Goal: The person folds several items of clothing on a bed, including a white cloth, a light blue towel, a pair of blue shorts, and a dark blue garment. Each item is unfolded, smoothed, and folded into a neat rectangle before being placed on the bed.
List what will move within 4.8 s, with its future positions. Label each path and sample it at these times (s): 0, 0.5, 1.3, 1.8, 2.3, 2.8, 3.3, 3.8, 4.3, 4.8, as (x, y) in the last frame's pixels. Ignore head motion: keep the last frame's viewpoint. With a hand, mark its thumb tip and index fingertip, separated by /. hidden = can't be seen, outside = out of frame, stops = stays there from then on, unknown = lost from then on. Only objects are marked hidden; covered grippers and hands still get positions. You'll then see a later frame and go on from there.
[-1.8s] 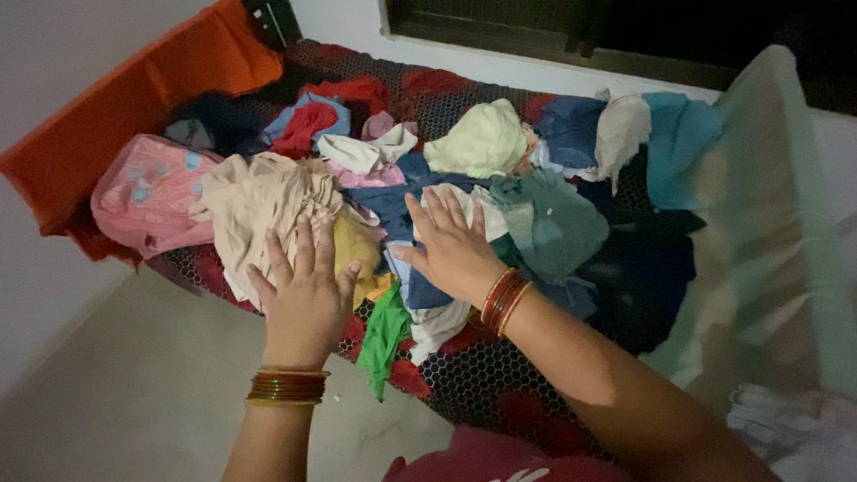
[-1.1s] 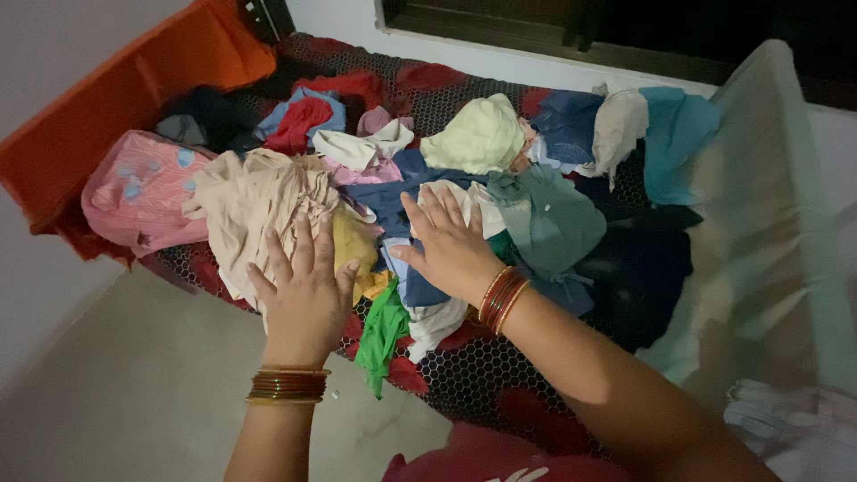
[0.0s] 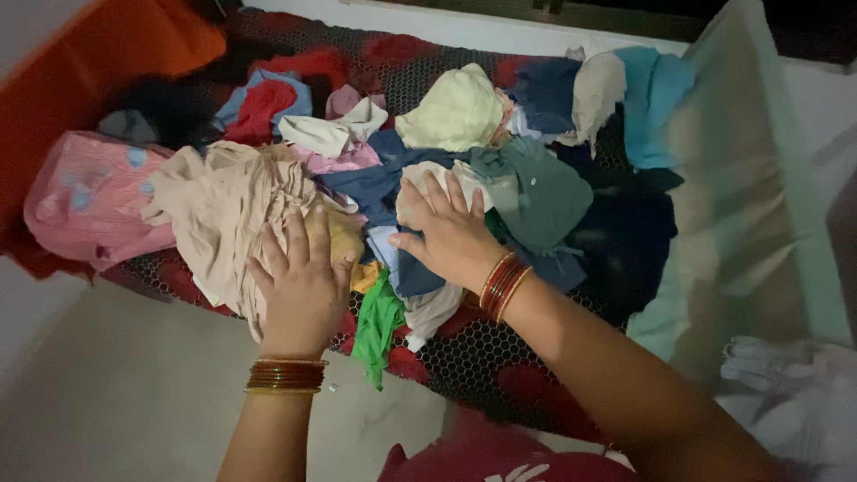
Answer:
white printed shorts: (439, 190) (439, 190) (418, 188) (419, 204) (395, 155) (325, 181) (367, 264) (365, 261) (354, 279) (349, 263)
left hand: (348, 257)/(316, 209) (352, 252)/(324, 206) (389, 225)/(363, 196) (396, 227)/(385, 226) (357, 128)/(359, 131) (277, 192)/(243, 160) (292, 234)/(263, 200) (293, 233)/(283, 202) (293, 249)/(277, 222) (302, 263)/(299, 247)
right hand: (393, 243)/(403, 187) (418, 252)/(426, 192) (448, 208)/(442, 164) (453, 198)/(449, 163) (416, 183)/(434, 138) (374, 161)/(368, 132) (334, 191)/(305, 172) (333, 194)/(313, 172) (345, 228)/(331, 186) (300, 208)/(348, 197)

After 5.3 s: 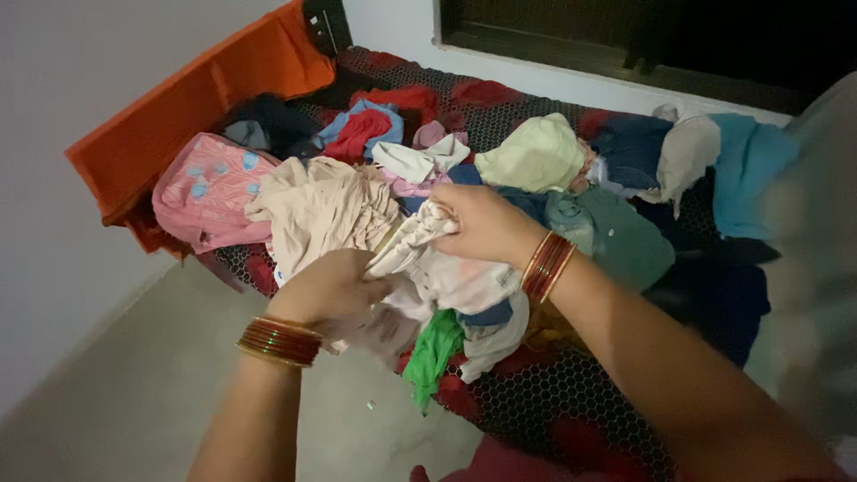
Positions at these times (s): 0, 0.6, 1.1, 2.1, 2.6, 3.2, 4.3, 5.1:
white printed shorts: (428, 274) (454, 327) (439, 309) (431, 259) (466, 260) (589, 276) (667, 362) (617, 365)
left hand: (388, 287)/(369, 281) (404, 293)/(398, 283) (404, 266)/(390, 244) (328, 217)/(319, 216) (370, 226)/(360, 231) (472, 232)/(470, 234) (583, 326)/(575, 320) (560, 334)/(544, 315)
right hand: (436, 242)/(440, 210) (429, 235)/(430, 172) (428, 264)/(418, 221) (530, 252)/(509, 239) (581, 238)/(554, 239) (664, 293)/(640, 275) (729, 342)/(714, 380) (656, 367)/(673, 365)

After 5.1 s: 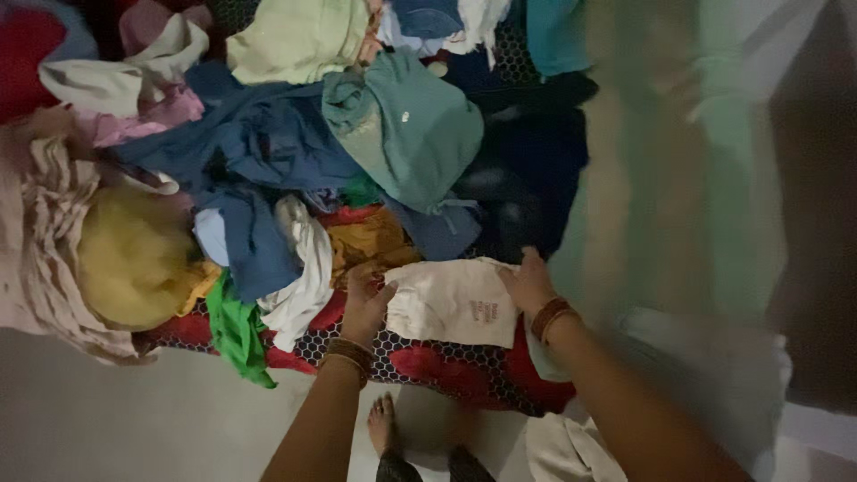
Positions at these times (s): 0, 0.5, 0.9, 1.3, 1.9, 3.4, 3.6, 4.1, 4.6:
white printed shorts: (453, 301) (476, 321) stops
teal drawstring shorts: (404, 130) (404, 130) (387, 128) (270, 275) (159, 460) (210, 378) (219, 372) (164, 396) (164, 360)
left hand: (392, 285)/(373, 265) (314, 279)/(320, 274) (293, 285)/(303, 283) (275, 270)/(236, 242) (11, 460)/(3, 441) outside/(7, 409) outside outside outside
right hand: (501, 268)/(520, 252) (415, 248)/(416, 223) (387, 195)/(391, 179) (207, 121)/(194, 116) (217, 315)/(290, 276) (281, 162)/(283, 157) (315, 152)/(334, 148) (265, 229)/(243, 200) (199, 184)/(211, 158)

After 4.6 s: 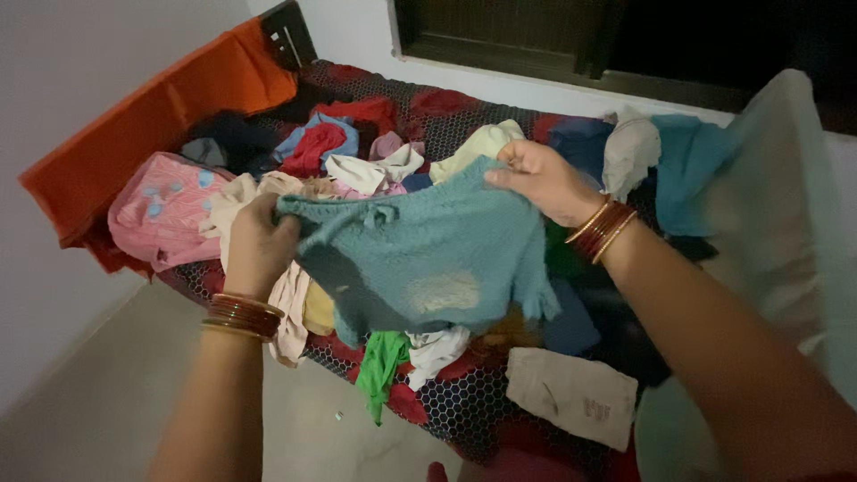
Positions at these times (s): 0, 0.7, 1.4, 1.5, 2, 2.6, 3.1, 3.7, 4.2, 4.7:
teal drawstring shorts: (422, 260) (426, 256) (378, 224) (379, 235) (360, 255) (395, 292) (422, 238) (388, 272) (356, 261) (339, 245)
left hand: (287, 218)/(289, 216) (317, 211)/(325, 200) (345, 180)/(348, 145) (333, 178)/(341, 148) (228, 177)/(215, 132) (327, 248)/(333, 262) (386, 337)/(347, 231) (341, 235)/(349, 237) (331, 200)/(359, 212) (302, 208)/(366, 212)
right hand: (487, 180)/(494, 172) (482, 150)/(479, 163) (425, 174)/(425, 146) (425, 214)/(427, 179) (422, 258)/(404, 243) (417, 199)/(406, 208) (455, 182)/(436, 182) (428, 201)/(425, 222) (396, 277)/(398, 239) (351, 327)/(355, 244)

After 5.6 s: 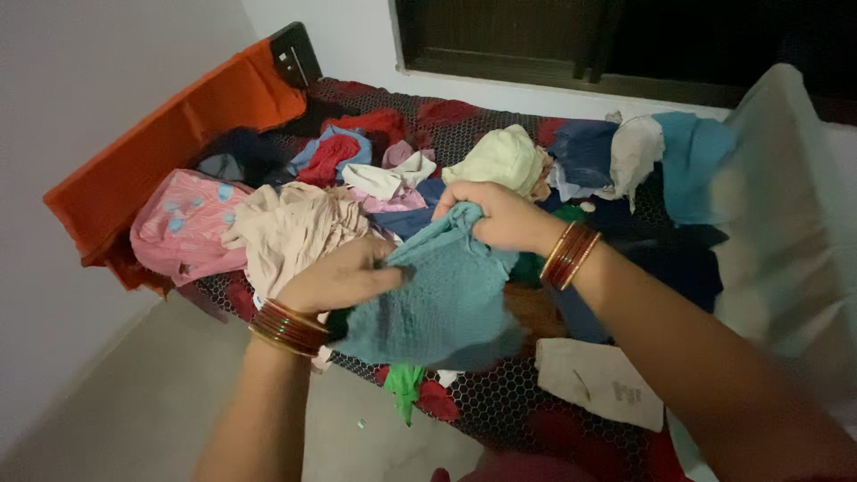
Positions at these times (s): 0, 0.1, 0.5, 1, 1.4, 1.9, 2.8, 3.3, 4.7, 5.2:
teal drawstring shorts: (435, 297) (417, 298) (384, 291) (400, 256) (396, 250) (378, 271) (446, 313) (502, 296) (456, 257) (450, 245)
bunch of dark denim and green clothes: (616, 261) (616, 261) (616, 261) (616, 261) (616, 261) (616, 261) (616, 261) (616, 261) (593, 226) (521, 69)
left hand: (396, 287)/(395, 286) (389, 278)/(401, 267) (357, 219)/(360, 244) (311, 222)/(330, 234) (381, 288)/(421, 315) (359, 255)/(382, 227) (419, 275)/(449, 267) (495, 286)/(500, 266) (446, 246)/(445, 244) (439, 232)/(437, 229)
right hand: (478, 228)/(438, 219) (483, 232)/(447, 219) (405, 269)/(387, 224) (405, 220)/(403, 184) (402, 199)/(410, 181) (395, 229)/(379, 233) (463, 265)/(452, 264) (512, 263)/(525, 239) (579, 277)/(579, 267) (467, 130)/(468, 108)

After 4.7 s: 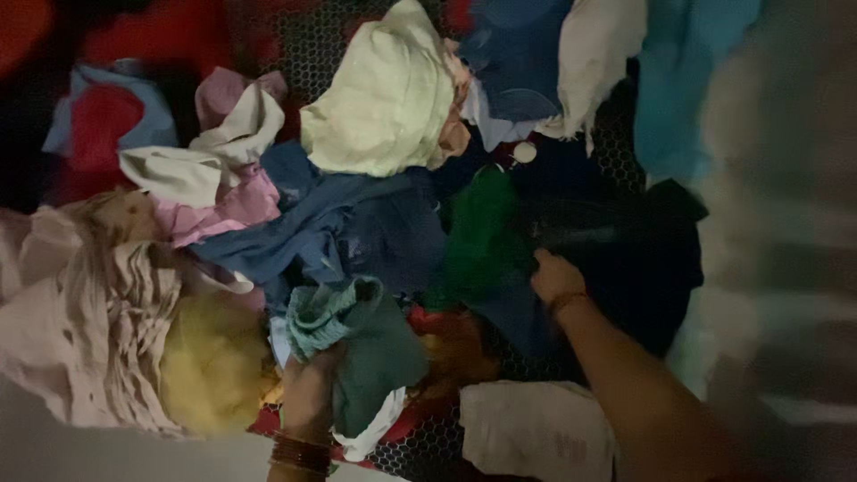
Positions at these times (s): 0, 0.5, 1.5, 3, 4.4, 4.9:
teal drawstring shorts: (359, 345) (344, 338) (383, 325) (572, 267) (579, 280) (579, 280)
bunch of dark denim and green clothes: (549, 248) (312, 116) (260, 207) stops
dark navy garment: (636, 295) (636, 295) (428, 191) (356, 194) stops
dark green cloth: hidden hidden hidden (409, 239) (319, 254) (390, 313)
left hand: (335, 349)/(337, 330) (316, 340)/(316, 321) (361, 322)/(359, 301) (551, 266)/(544, 237) (268, 239)/(276, 252) (356, 341)/(337, 333)
right hand: (538, 272)/(537, 250) (300, 153)/(283, 107) (461, 235)/(496, 217) (605, 246)/(603, 227) (416, 300)/(415, 251) (410, 307)/(410, 288)

